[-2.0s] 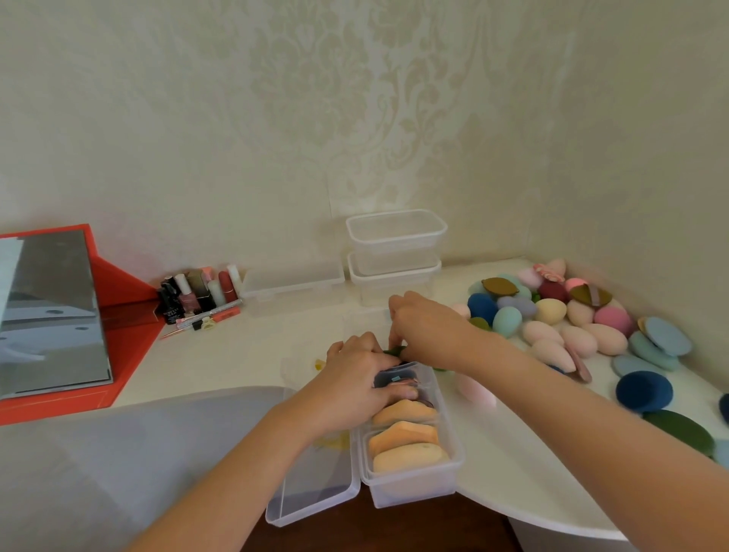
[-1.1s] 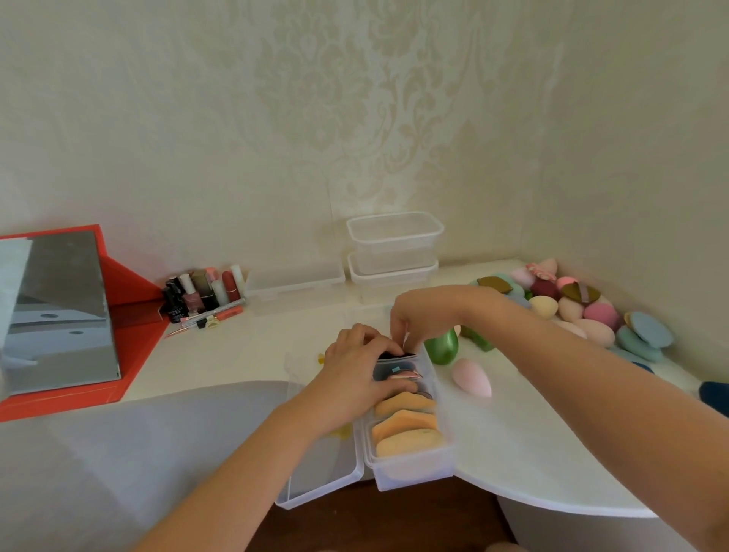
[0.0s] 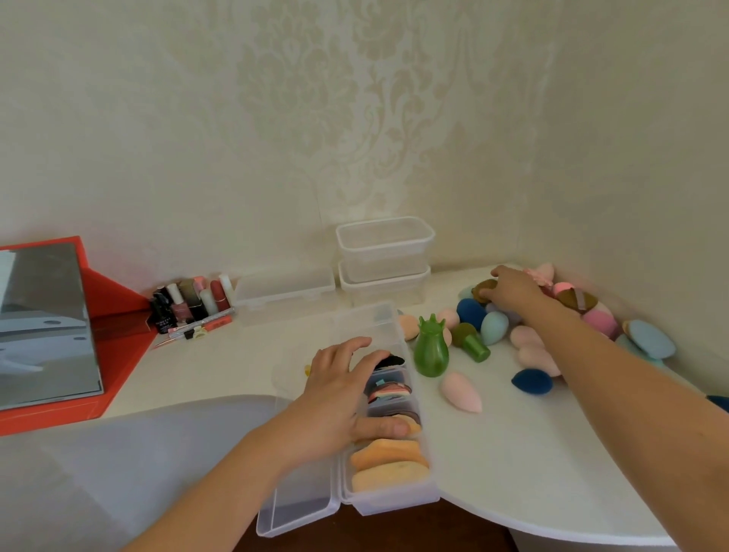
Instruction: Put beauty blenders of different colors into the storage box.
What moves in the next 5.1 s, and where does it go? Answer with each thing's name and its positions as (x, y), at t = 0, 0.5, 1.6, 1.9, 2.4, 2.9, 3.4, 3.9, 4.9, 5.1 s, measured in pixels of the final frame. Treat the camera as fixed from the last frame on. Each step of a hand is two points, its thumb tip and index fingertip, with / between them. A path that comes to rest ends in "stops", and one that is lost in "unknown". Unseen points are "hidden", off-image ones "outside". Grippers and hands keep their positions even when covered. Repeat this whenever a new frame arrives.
clear divided storage box: (382, 407) (388, 412) (389, 424) (388, 425) (388, 421) (390, 421) (393, 425) (393, 429) (385, 422) (386, 421)
olive-brown round puff: (485, 290) (483, 266) hidden hidden hidden hidden hidden hidden hidden hidden
dusty pink flat puff: (564, 369) (564, 369) (564, 369) (564, 369) (564, 366) (561, 341) (378, 339) hidden hidden hidden
left hand: (412, 433)/(395, 349) (414, 425)/(403, 357) (364, 366)/(364, 348) (375, 357)/(376, 351) (376, 354)/(380, 358) (377, 353)/(383, 359) (378, 354)/(383, 362) (379, 350)/(378, 344) (384, 356)/(380, 363) (385, 355)/(381, 362)
right hand: (483, 297)/(495, 273) (482, 261)/(477, 248) (376, 351)/(365, 351) (399, 330)/(394, 328) (573, 372)/(540, 349) (555, 343)/(548, 332) (385, 332)/(376, 330) (389, 347)/(394, 359) (566, 312)/(566, 301) (574, 295)/(572, 296)

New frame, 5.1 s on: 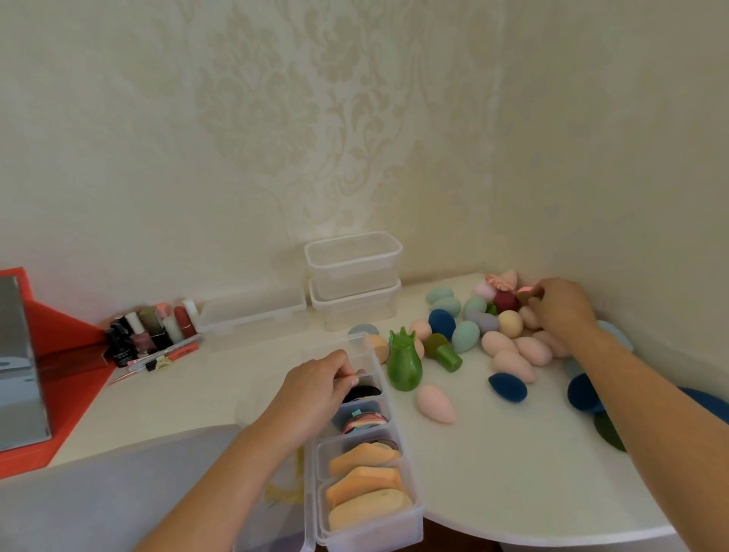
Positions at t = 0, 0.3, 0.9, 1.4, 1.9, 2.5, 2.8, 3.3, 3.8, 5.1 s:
olive-brown round puff with ribbon: (530, 294) (487, 265) (346, 343) (352, 357) (357, 370) (363, 366) (361, 368) (361, 368) hidden hidden
right hand: (537, 299)/(536, 301) (506, 253)/(498, 254) (360, 336)/(350, 329) (355, 357)/(361, 369) (353, 360)/(354, 368) (504, 302)/(496, 303) (509, 296)/(501, 295) (515, 297)/(508, 293) (580, 318)/(571, 319) (567, 341)/(574, 353)

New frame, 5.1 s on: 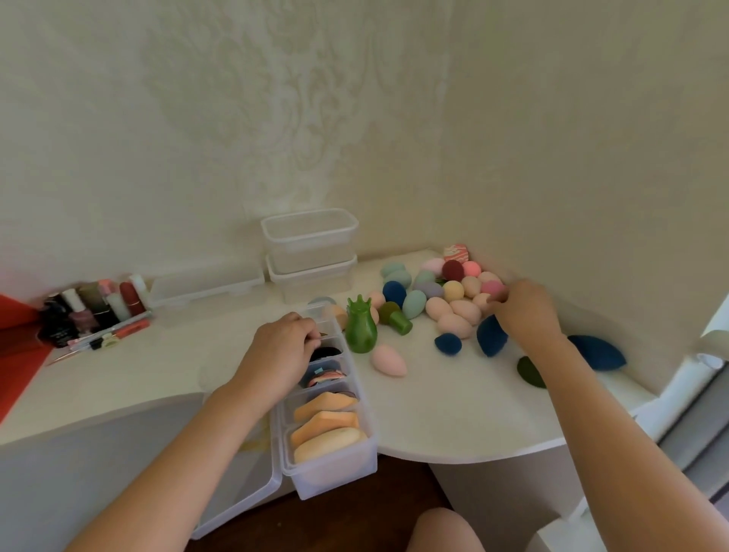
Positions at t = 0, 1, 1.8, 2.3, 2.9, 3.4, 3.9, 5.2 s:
pale blue round puff: (534, 299) (534, 299) (534, 299) (534, 299) (534, 299) (534, 299) hidden (450, 366)
tan round puff: (518, 293) (518, 293) (518, 293) (518, 293) (518, 293) hidden hidden (432, 372)
right hand: (498, 303)/(503, 313) (321, 300)/(317, 296) (326, 314)/(331, 321) (314, 316)/(311, 319) (317, 321)/(329, 329) (377, 255)/(364, 262) (530, 298)/(533, 302) (441, 386)/(437, 351)

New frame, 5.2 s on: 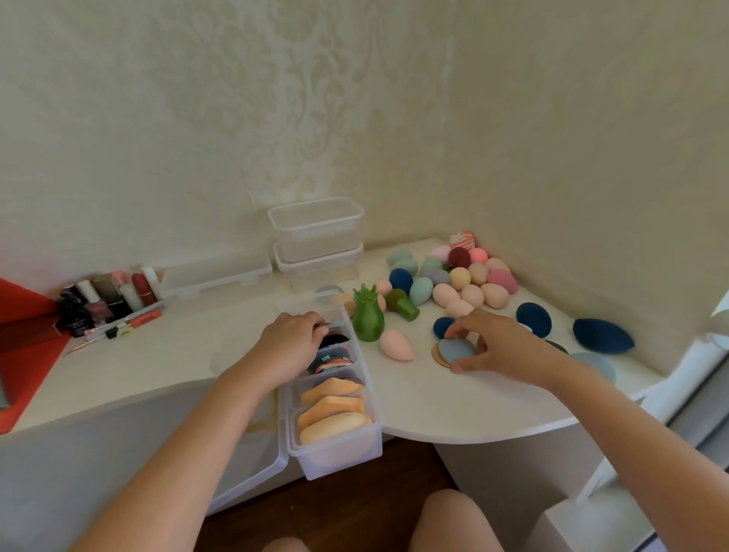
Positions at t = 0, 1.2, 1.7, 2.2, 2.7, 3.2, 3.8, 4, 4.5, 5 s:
clear divided storage box: (330, 381) (334, 388) (337, 393) (340, 395) (337, 391) (336, 387) (338, 393) (339, 405) (339, 419) (338, 418)
pale blue round puff: (457, 351) (320, 306) (323, 312) (325, 318) (328, 325) hidden hidden hidden hidden hidden
tan round puff: (440, 356) (419, 344) (419, 344) (419, 344) (419, 344) (423, 346) (431, 321) (410, 286) (329, 320) (329, 321)
left hand: (323, 322)/(325, 322) (323, 320)/(328, 325) (328, 326)/(337, 325) (329, 328)/(333, 326) (329, 325)/(328, 314) (331, 324)/(335, 313) (332, 330)/(323, 302) (335, 337)/(328, 313) (339, 351)/(324, 326) (343, 346)/(343, 309)
right hand: (448, 370)/(444, 336) (321, 300)/(328, 301) (323, 306)/(330, 313) (331, 314)/(340, 319) (334, 292)/(325, 292) (413, 345)/(429, 342) (428, 322)/(433, 326) (411, 290)/(419, 292) (341, 305)/(326, 306) (341, 310)/(334, 314)

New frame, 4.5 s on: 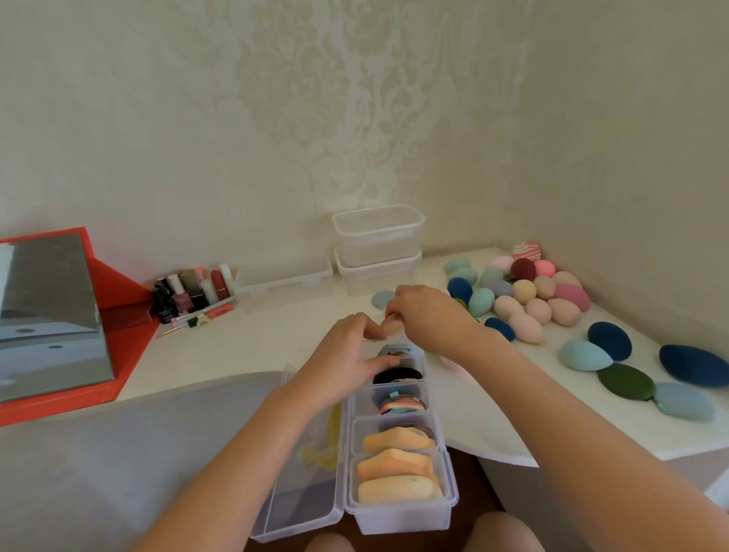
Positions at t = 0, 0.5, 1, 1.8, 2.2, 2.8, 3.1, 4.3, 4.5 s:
clear divided storage box: (398, 423) (396, 423) (397, 420) (397, 415) (412, 413) (411, 413) (411, 414) stops
left hand: (399, 357)/(385, 331) (404, 352)/(404, 316) (403, 350)/(404, 311) (400, 353)/(400, 325) (413, 349)/(410, 325) (413, 348)/(410, 322) (412, 349)/(409, 322) (415, 349)/(412, 327) (417, 349)/(408, 323)
right hand: (402, 312)/(386, 312) (401, 316)/(394, 320) (401, 316)/(387, 320) (484, 291)/(452, 291) (618, 389)/(637, 373) (611, 385)/(621, 354) (604, 374)/(617, 355) (411, 313)/(421, 321) (410, 323)/(416, 336)

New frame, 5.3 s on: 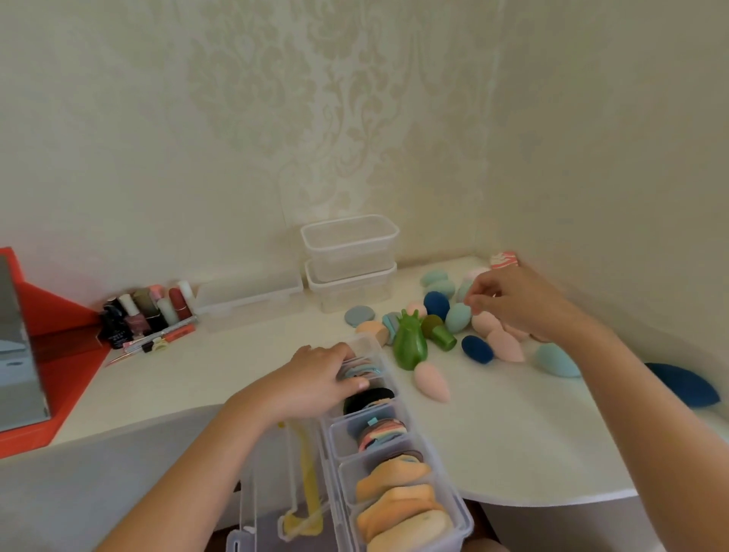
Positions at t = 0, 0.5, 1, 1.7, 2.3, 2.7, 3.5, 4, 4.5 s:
clear divided storage box: (382, 444) (346, 429) (346, 417) (350, 418) (354, 421) (356, 424) stops
light blue puff with ribbon: (391, 327) (391, 327) (392, 325) (350, 303) (336, 319) (333, 329) (336, 342) (346, 349) hidden
left hand: (367, 377)/(357, 361) (345, 369)/(344, 348) (353, 360)/(355, 340) (350, 347)/(353, 342) (336, 350)/(350, 343) (326, 352)/(343, 341) (331, 353)/(337, 323) (333, 350)/(348, 331) (332, 350)/(352, 335)
right hand: (468, 298)/(466, 305) (447, 297)/(432, 302) (383, 324)/(381, 314) (369, 307)/(338, 295) (337, 312)/(339, 309) (336, 324)/(334, 324) (345, 335)/(340, 339) (356, 314)/(346, 328) (347, 315)/(356, 315)

